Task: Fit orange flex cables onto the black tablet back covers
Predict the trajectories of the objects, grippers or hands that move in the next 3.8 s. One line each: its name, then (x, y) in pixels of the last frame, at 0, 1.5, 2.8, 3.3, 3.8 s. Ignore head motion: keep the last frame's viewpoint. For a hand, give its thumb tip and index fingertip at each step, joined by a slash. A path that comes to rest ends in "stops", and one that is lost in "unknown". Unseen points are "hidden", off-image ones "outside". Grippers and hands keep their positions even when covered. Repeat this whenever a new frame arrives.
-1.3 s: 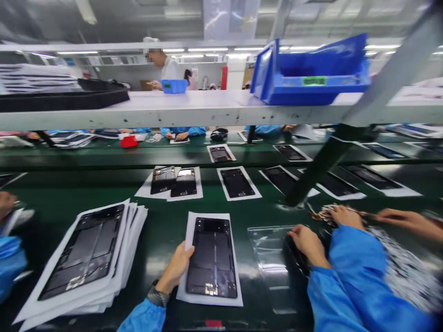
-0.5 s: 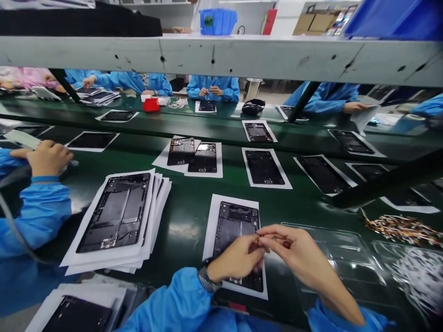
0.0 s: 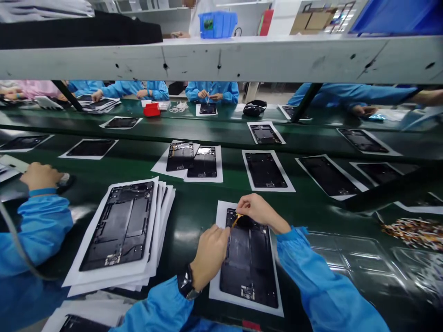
orange flex cable: (235, 220) (234, 220) (236, 218) (231, 220) (227, 223)
left hand: (226, 236)/(230, 231) (232, 239)/(237, 237) (232, 250)/(237, 240) (229, 253)/(233, 230) (229, 260)/(230, 224)
right hand: (238, 211)/(239, 212) (233, 213)/(238, 208) (254, 223)/(249, 226) (232, 243)/(230, 245) (232, 245)/(231, 244)

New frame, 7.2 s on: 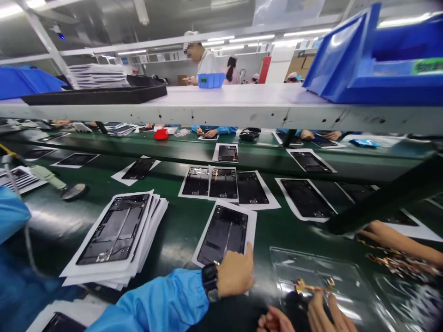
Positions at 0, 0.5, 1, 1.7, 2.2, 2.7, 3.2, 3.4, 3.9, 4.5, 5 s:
black tablet back cover on white sheet: (223, 236) (225, 239) (224, 252) stops
orange flex cable: (308, 287) (308, 287) (247, 249) (200, 220) (199, 221) (199, 219) (206, 217) (207, 217) (206, 215) (196, 220) (190, 220)
left hand: (245, 271)/(247, 244) (198, 254)/(199, 248) (198, 274)/(200, 263) (205, 242)/(209, 239) (204, 243)/(208, 241) (208, 244)/(213, 243) (208, 245)/(212, 242) (209, 245)/(212, 242) (210, 246)/(213, 241) (203, 253)/(208, 244) (206, 261)/(204, 231)

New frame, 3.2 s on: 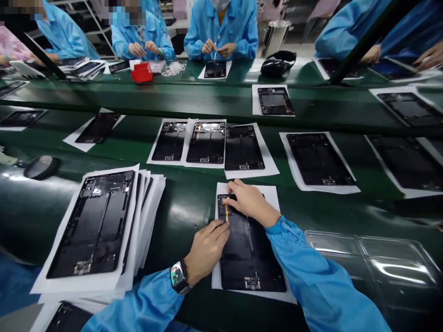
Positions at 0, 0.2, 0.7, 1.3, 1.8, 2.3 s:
orange flex cable: (226, 212) (228, 212) (228, 213) (212, 231) (201, 229) (198, 233)
left hand: (227, 237)/(231, 232) (228, 237)/(231, 232) (230, 240)/(233, 231) (221, 249)/(226, 237) (224, 255)/(221, 221) (224, 255)/(220, 221)
right hand: (225, 200)/(230, 193) (225, 199)/(230, 193) (238, 196)/(232, 193) (237, 234)/(232, 236) (228, 237)/(225, 238) (225, 240)/(222, 240)

